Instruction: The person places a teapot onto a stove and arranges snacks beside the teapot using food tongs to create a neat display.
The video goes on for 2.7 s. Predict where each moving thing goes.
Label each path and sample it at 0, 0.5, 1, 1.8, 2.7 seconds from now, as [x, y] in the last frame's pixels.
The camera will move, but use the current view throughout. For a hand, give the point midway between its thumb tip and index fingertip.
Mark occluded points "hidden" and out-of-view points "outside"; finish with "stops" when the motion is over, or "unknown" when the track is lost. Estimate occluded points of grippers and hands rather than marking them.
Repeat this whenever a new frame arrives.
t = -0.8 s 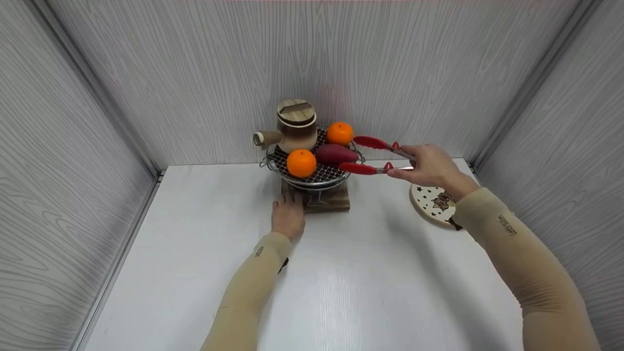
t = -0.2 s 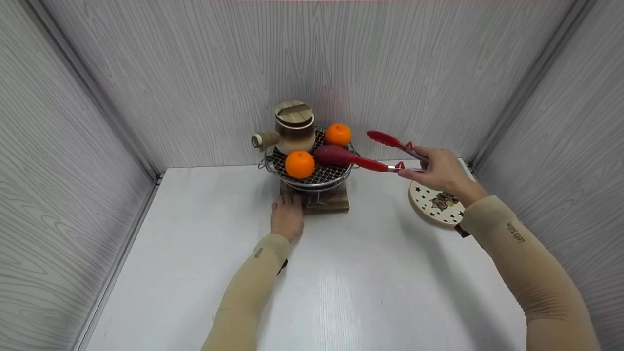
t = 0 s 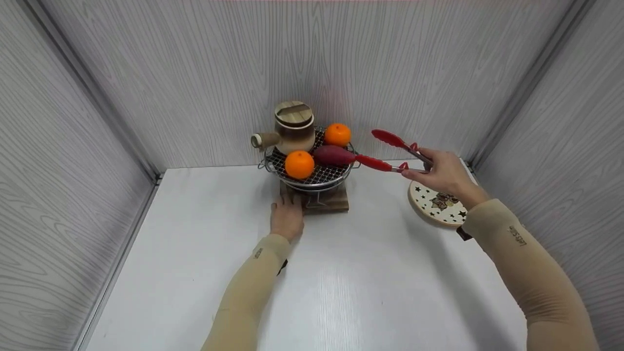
red food tongs: [407, 158] [412, 161] [417, 166] [402, 189] [390, 206]
right hand: [403, 163] [408, 163] [414, 171] [401, 194] [388, 216]

